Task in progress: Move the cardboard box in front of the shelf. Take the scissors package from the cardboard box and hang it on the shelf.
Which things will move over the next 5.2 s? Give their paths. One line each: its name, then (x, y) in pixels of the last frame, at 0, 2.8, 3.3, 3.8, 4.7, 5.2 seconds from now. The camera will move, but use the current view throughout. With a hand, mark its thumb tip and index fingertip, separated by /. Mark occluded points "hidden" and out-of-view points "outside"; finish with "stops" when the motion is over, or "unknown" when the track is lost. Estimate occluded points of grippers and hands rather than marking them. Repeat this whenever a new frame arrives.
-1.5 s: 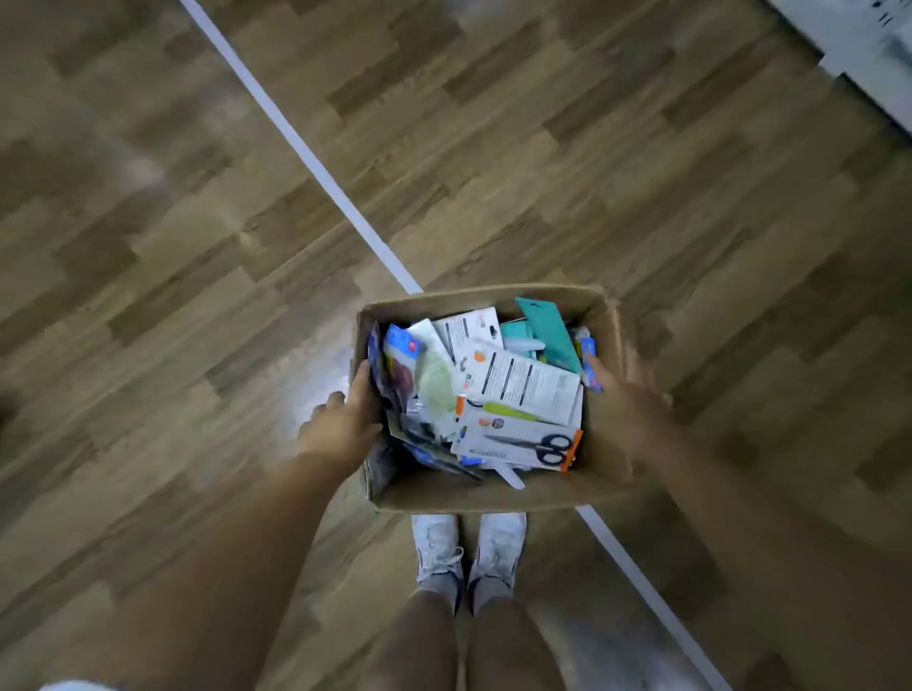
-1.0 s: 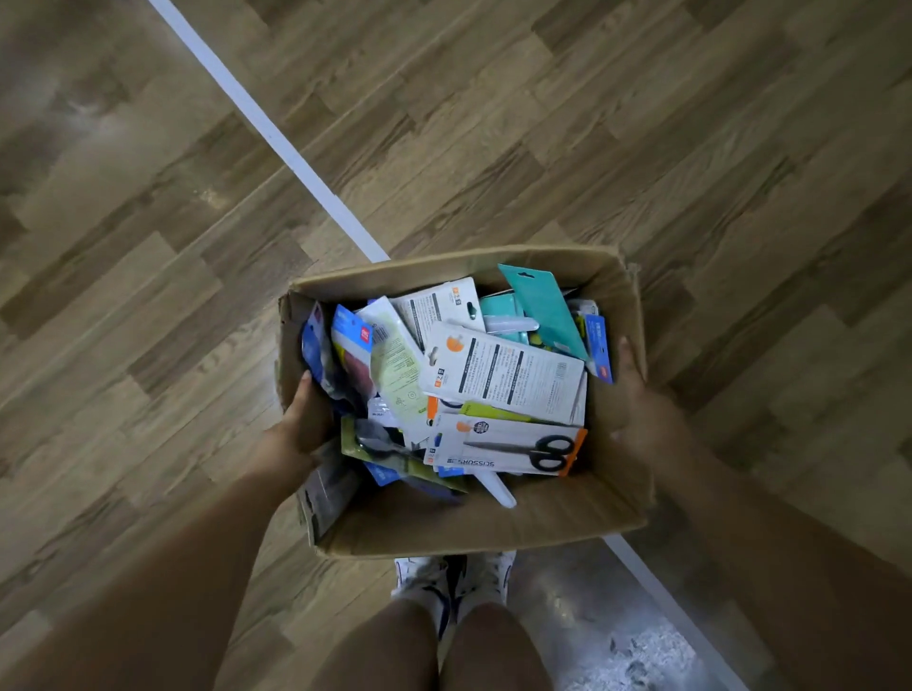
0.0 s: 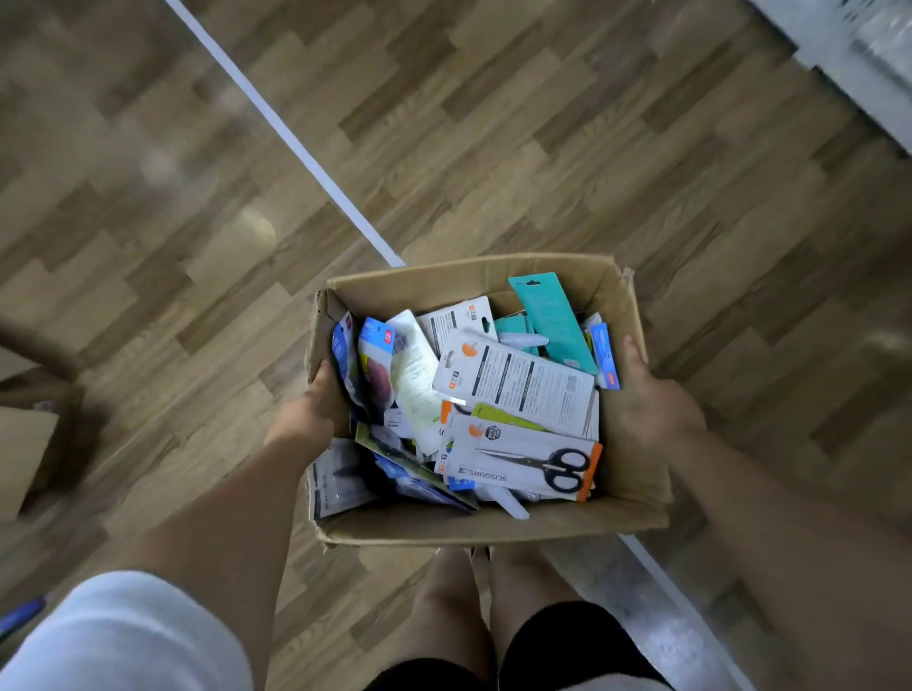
cardboard box: (487, 400) outside outside outside outside outside
white and orange scissors package: (514, 382) (514, 382) (514, 382) (514, 382) outside outside
right hand: (621, 396)/(632, 328) outside unknown

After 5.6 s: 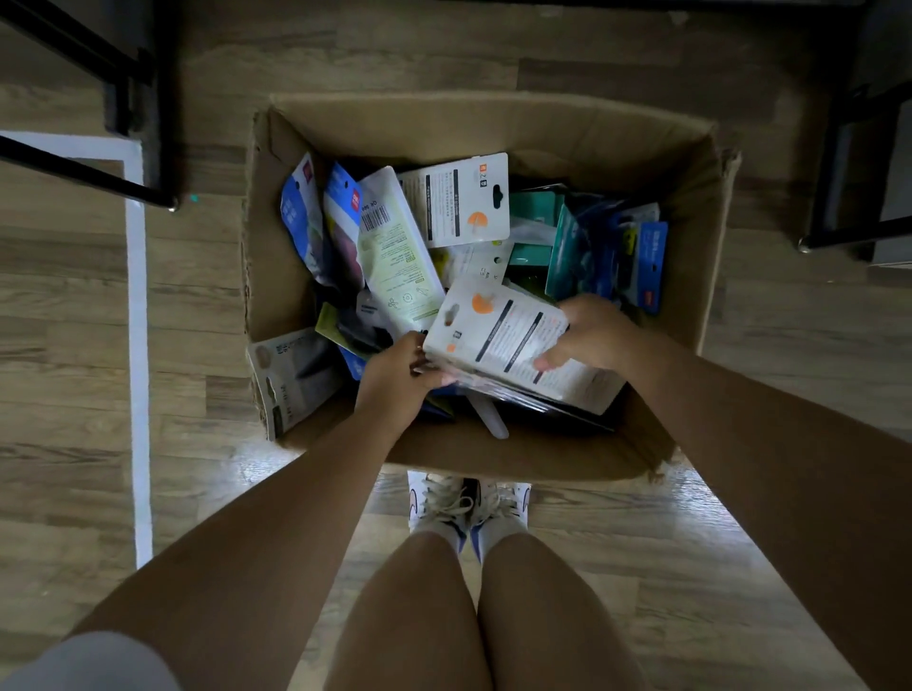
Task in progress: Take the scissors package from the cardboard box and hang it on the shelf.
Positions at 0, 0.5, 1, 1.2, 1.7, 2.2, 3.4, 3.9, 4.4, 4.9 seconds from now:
white and orange scissors package: (524, 346) (565, 312) hidden hidden hidden hidden hidden hidden hidden hidden
left hand: (449, 374)/(438, 342) (438, 302)/(418, 264) unknown
right hand: (534, 371)/(535, 342) (562, 346)/(581, 305) unknown

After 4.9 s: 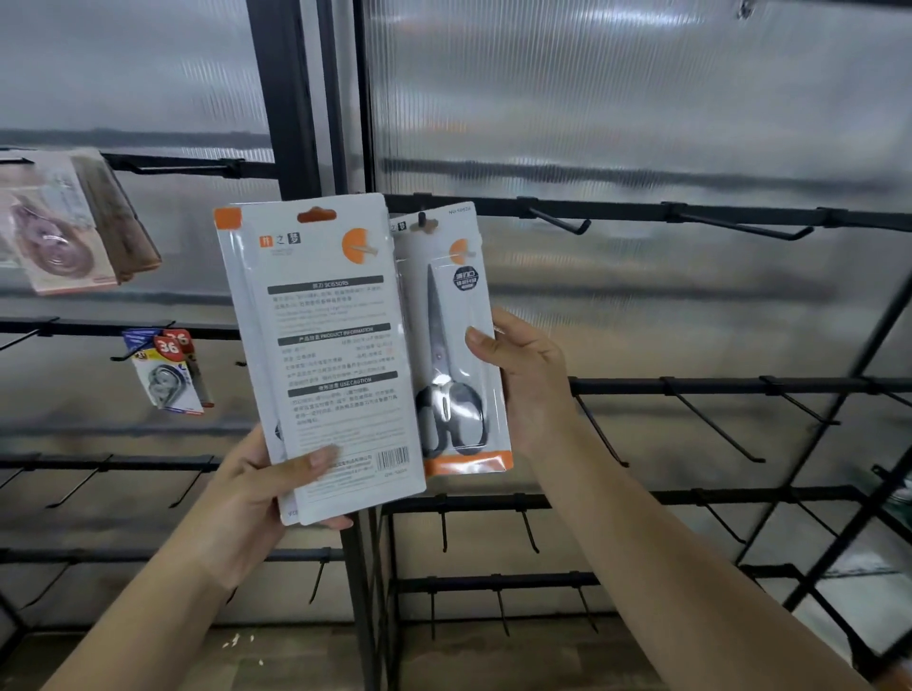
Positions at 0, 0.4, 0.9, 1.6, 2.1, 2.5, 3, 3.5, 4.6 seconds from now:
white and orange scissors package: (453, 339) (439, 296) (423, 215) stops
white and orange scissors package: (336, 356) (340, 344) (390, 348) (583, 373) (589, 390) (521, 397) (456, 341) (443, 336) (448, 343)
white and orange scissors package: (254, 359) (261, 347) (304, 350) (444, 371) (509, 381) (444, 387) (329, 379) (317, 370) (314, 355)
black-handled scissors: hidden hidden (316, 324) (443, 340) (521, 344) (459, 345) (327, 347) (314, 343) (309, 330)
left hand: (340, 470)/(344, 412) (358, 450)/(356, 397) (372, 456)/(383, 410) (486, 424)/(484, 417) (572, 438)/(569, 444) (525, 468)/(504, 433) (382, 485)/(381, 453) (374, 467)/(368, 440) (365, 441)/(370, 425)
right hand: (462, 341)/(464, 298) (441, 282)/(457, 243) (449, 313)/(441, 326) (578, 400)/(579, 382) (579, 452)/(576, 367) (481, 474)/(502, 366) (412, 412)/(452, 296) (407, 393)/(442, 290) (418, 392)/(444, 294)

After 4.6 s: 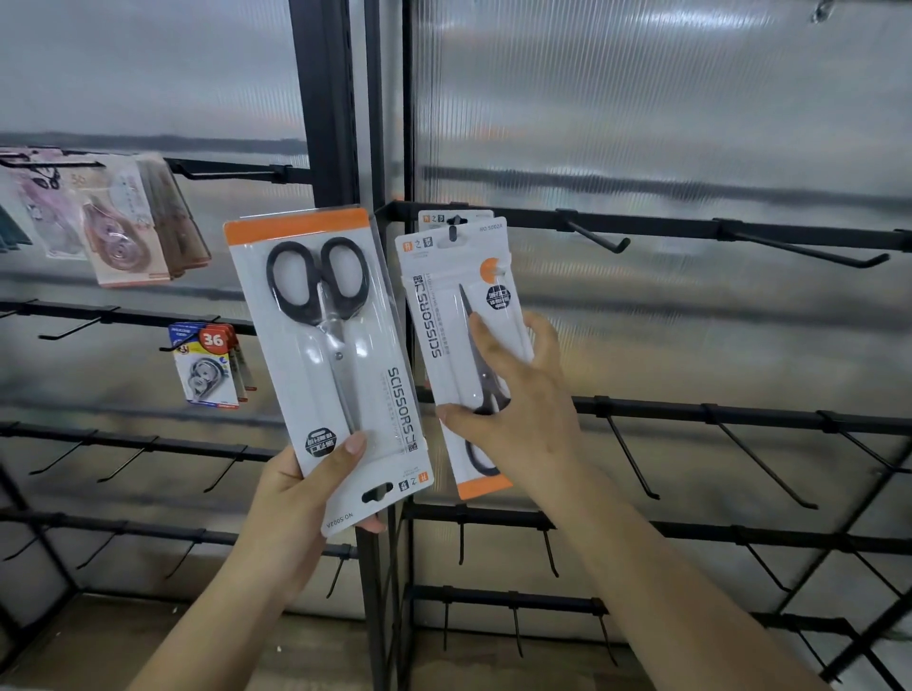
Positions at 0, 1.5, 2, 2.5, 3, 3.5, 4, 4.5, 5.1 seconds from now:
white and orange scissors package: (472, 356) (466, 365) (464, 367) (472, 374) (482, 365) (467, 313) (542, 288) stops
white and orange scissors package: (335, 363) (334, 383) (333, 390) (336, 381) (350, 376) (361, 370) (436, 388) (474, 393) (483, 342)
black-handled scissors: (332, 338) (331, 356) (330, 364) (332, 355) (349, 353) (361, 344) (441, 378) (517, 386) (542, 371)
left hand: (377, 455)/(387, 436) (373, 483)/(393, 455) (380, 466)/(387, 458) (370, 452)/(382, 451) (393, 458)/(397, 447) (384, 447)/(399, 428) (426, 473)/(428, 473) (403, 475)/(395, 436) (417, 360)/(423, 335)
right hand: (438, 405)/(471, 306) (432, 385)/(471, 283) (437, 380)/(474, 275) (446, 383)/(481, 272) (449, 373)/(483, 272) (440, 331)/(463, 269) (473, 301)/(462, 274) (597, 312)/(565, 314) (585, 416)/(571, 408)

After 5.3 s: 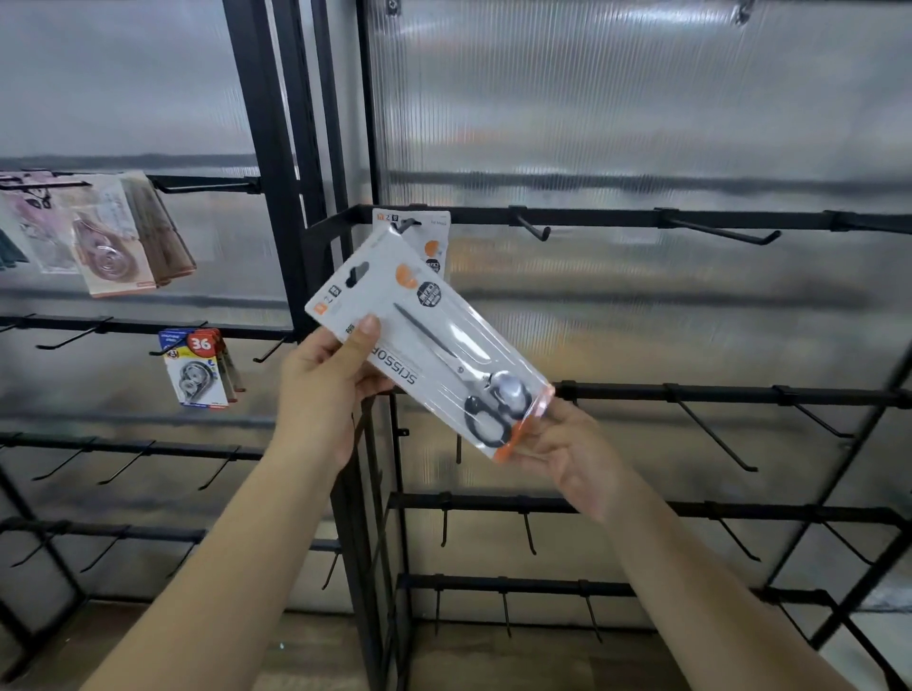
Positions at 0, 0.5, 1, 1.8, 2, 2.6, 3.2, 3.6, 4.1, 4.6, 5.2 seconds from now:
white and orange scissors package: (432, 342) (507, 352) (532, 319) (521, 325) (521, 311) (510, 313) (414, 375) (413, 492) (441, 655) outside outside
black-handled scissors: (463, 376) (506, 386) (521, 362) hidden hidden hidden hidden outside outside outside outside
left hand: (373, 319)/(385, 314) (453, 337)/(459, 335) (465, 394)/(472, 373) (467, 390)/(479, 382) (471, 386)/(478, 376) (450, 393)/(455, 376) (367, 447)/(370, 440) (397, 559)/(387, 543) outside outside outside
right hand: (510, 446)/(498, 403) (520, 387)/(506, 374) (536, 358)/(531, 347) (524, 357)/(527, 347) (520, 351)/(524, 341) (512, 358)/(506, 339) (421, 414)/(423, 396) (421, 523)/(423, 510) (441, 685)/(445, 682) outside outside

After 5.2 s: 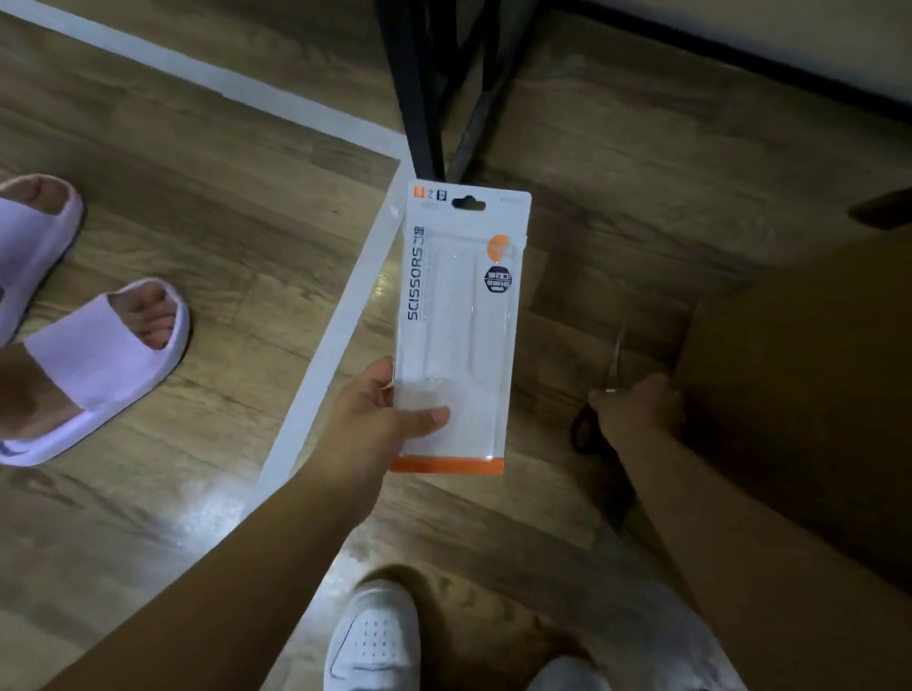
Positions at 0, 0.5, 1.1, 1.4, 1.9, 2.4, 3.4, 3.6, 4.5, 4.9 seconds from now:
white and orange scissors package: (459, 328) (476, 321) hidden hidden hidden hidden hidden hidden hidden hidden
left hand: (448, 414)/(433, 362) (470, 401)/(454, 350) unknown
right hand: (597, 392)/(642, 389) (565, 411)/(593, 397) unknown

